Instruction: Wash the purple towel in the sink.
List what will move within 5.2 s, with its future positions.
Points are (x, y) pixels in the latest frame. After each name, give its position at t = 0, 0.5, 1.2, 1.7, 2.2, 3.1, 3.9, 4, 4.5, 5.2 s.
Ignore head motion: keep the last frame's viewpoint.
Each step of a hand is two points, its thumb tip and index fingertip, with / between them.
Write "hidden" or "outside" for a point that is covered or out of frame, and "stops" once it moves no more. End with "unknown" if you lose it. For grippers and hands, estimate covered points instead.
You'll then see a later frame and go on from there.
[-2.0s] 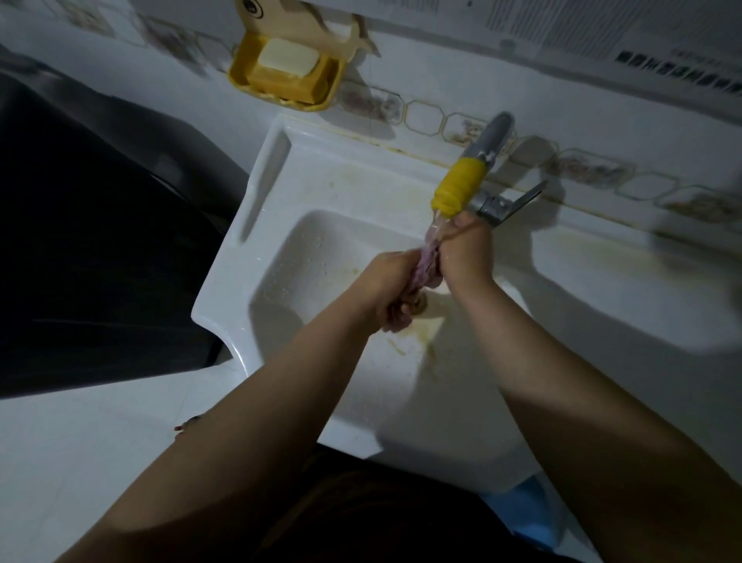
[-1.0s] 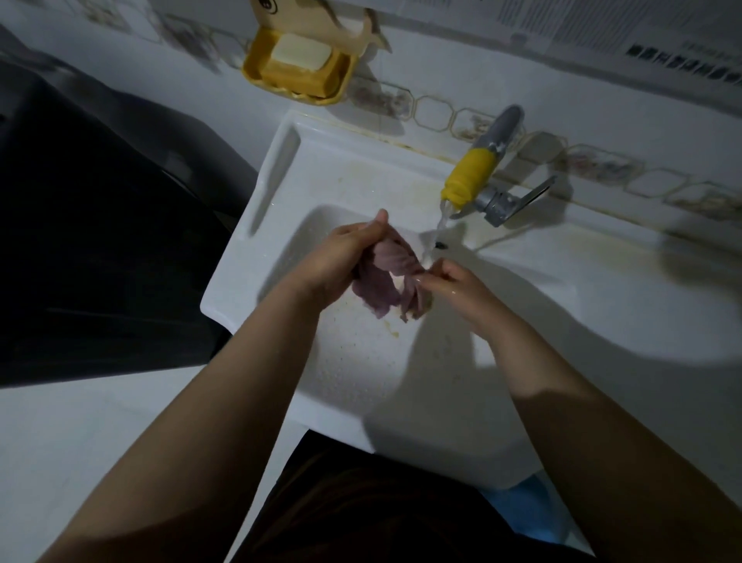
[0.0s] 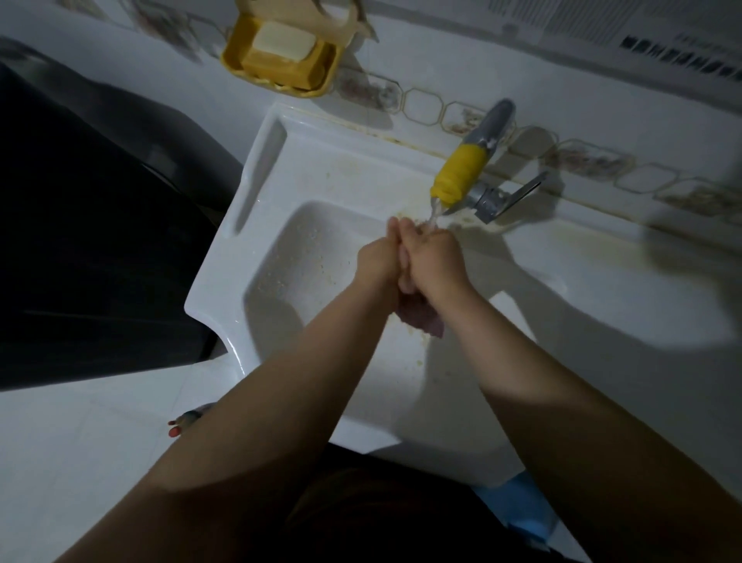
purple towel: (419, 311) (435, 271) (417, 254) (399, 277) (409, 299) (417, 265) (415, 270) (408, 253) (414, 254) (416, 275)
left hand: (390, 219)/(415, 254) (423, 222)/(438, 246) (409, 215)/(426, 246) (389, 229)/(409, 243) (402, 236)/(415, 259) (374, 251)/(403, 259) (404, 232)/(414, 235) (382, 239)/(390, 222) (371, 213)/(373, 232) (393, 199)/(416, 243)
right hand: (403, 213)/(402, 255) (428, 213)/(423, 232) (454, 194)/(437, 225) (389, 227)/(398, 261) (413, 213)/(404, 248) (438, 209)/(422, 228) (422, 223)/(422, 238) (416, 266)/(417, 265) (448, 218)/(439, 227) (416, 213)/(415, 251)

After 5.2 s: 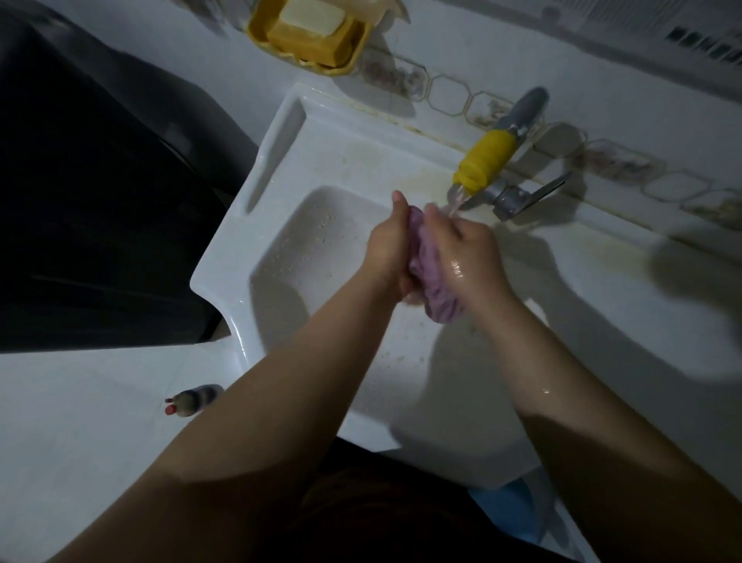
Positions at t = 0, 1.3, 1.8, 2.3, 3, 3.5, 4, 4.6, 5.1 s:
purple towel: (429, 267) (445, 243) (454, 256) (419, 272) (423, 233) (432, 217) (450, 293) (426, 275) (420, 265)
left hand: (411, 188)/(430, 235) (402, 213)/(417, 229) (421, 217)/(430, 246) (427, 221)/(440, 251) (390, 216)/(393, 233) (390, 191)/(414, 223) (433, 215)/(448, 248) (433, 224)/(445, 272) (418, 251)/(405, 262)
right hand: (434, 203)/(431, 241) (492, 198)/(465, 199) (458, 203)/(445, 213) (436, 198)/(433, 231) (451, 208)/(446, 227) (471, 192)/(458, 202) (440, 202)/(436, 239) (435, 206)/(426, 235) (424, 266)/(421, 241)

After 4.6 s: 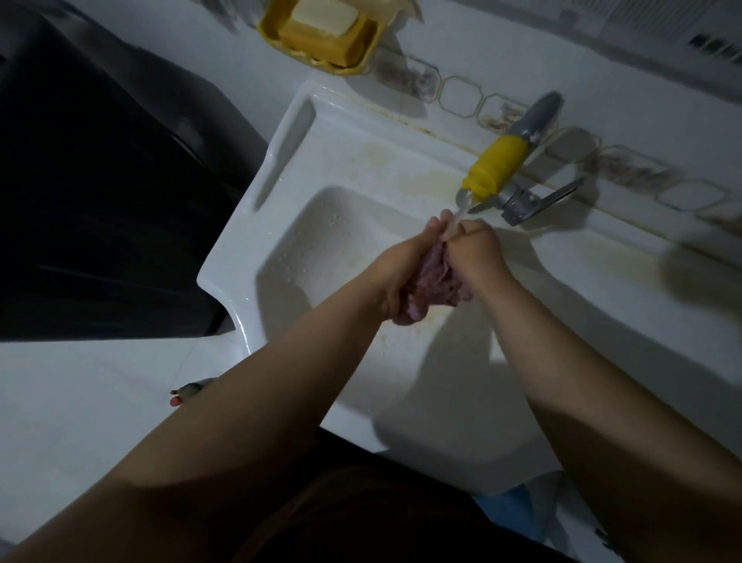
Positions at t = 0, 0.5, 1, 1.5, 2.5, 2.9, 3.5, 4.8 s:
purple towel: (432, 279) (427, 269) (420, 244) (423, 253) (419, 303) (429, 275) (404, 263) (414, 247)
left hand: (441, 227)/(452, 277) (425, 254)/(412, 265) (392, 215)/(400, 238) (407, 231)/(417, 269) (411, 222)/(430, 245) (433, 230)/(438, 265) (391, 237)/(388, 216) (385, 234)/(402, 274)
right hand: (444, 209)/(433, 238) (430, 270)/(428, 245) (446, 281)/(448, 276) (455, 217)/(454, 226) (413, 212)/(409, 242) (440, 199)/(433, 227) (424, 257)/(431, 265) (453, 184)/(447, 216)

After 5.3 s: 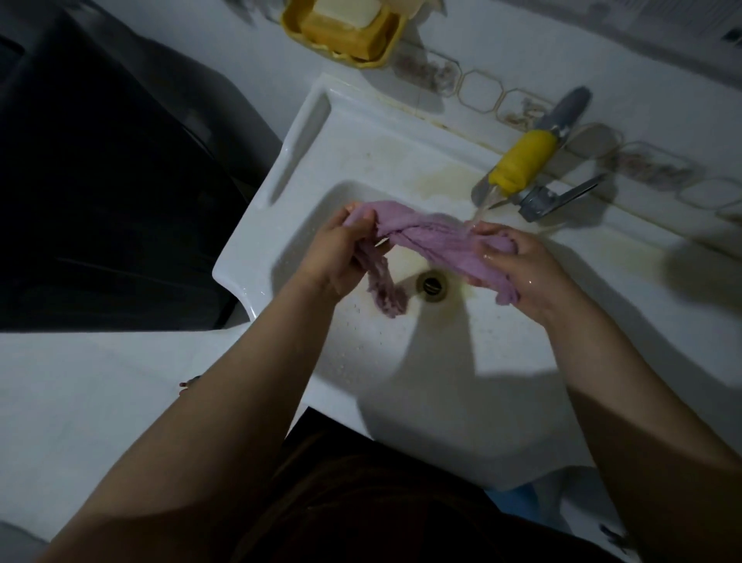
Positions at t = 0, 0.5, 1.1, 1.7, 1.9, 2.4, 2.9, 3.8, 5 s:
purple towel: (427, 238) (413, 258) (440, 245) (434, 340) (429, 274) (437, 230) (434, 234) (438, 220) (455, 223)
left hand: (372, 218)/(379, 213) (403, 215)/(418, 204) (399, 279)/(386, 244) (500, 320)/(508, 292) (406, 240)/(402, 207) (433, 234)/(452, 248) (444, 251)/(448, 280) (410, 238)/(421, 239) (404, 206)/(404, 192)
right hand: (465, 247)/(465, 237) (418, 295)/(423, 282) (473, 265)/(474, 247) (427, 359)/(441, 366) (447, 319)/(434, 309) (420, 231)/(423, 210) (434, 184)/(434, 210) (450, 215)/(465, 204) (496, 208)/(473, 220)

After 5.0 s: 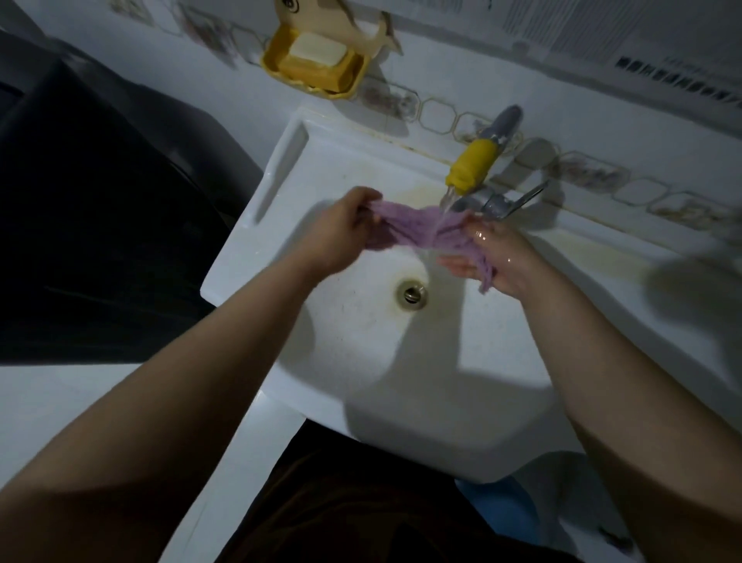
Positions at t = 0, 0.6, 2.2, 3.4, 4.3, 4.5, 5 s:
purple towel: (424, 228) (417, 214) (412, 243) (431, 275) (365, 307) (380, 296) (417, 300)
left hand: (377, 214)/(377, 202) (393, 218)/(396, 228) (403, 208)/(417, 220) (357, 257)/(355, 254) (393, 328)/(407, 330) (377, 335)/(370, 312) (405, 262)/(421, 248)
right hand: (459, 212)/(440, 225) (413, 218)/(417, 191) (399, 189)/(394, 207) (462, 292)/(468, 309) (383, 299)/(374, 225) (407, 295)/(402, 257) (391, 286)/(407, 294)

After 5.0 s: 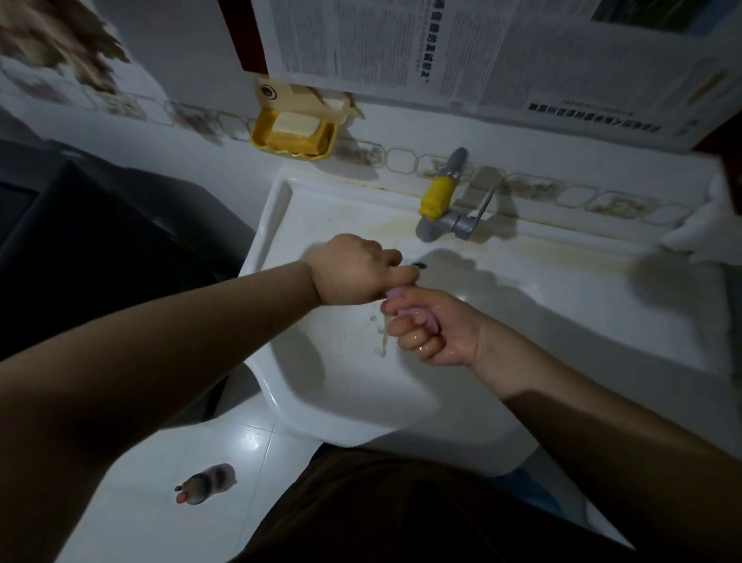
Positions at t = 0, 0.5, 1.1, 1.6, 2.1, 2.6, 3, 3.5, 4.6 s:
purple towel: (413, 311) (404, 329) (404, 294) (402, 305) (407, 280) (383, 332) (340, 288) (339, 248) (364, 359)
left hand: (397, 282)/(408, 268) (444, 340)/(426, 350) (409, 283)/(391, 261) (420, 299)/(415, 285) (405, 315)/(390, 312) (391, 375)/(386, 362) (340, 278)/(354, 233) (367, 234)/(374, 207) (345, 364)/(349, 345)
right hand: (389, 302)/(404, 306) (399, 306)/(397, 267) (412, 309)/(423, 310) (378, 332)/(395, 324) (438, 317)/(428, 256) (402, 302)/(380, 301) (320, 298)/(342, 306) (300, 266)/(314, 271) (359, 357)/(365, 360)

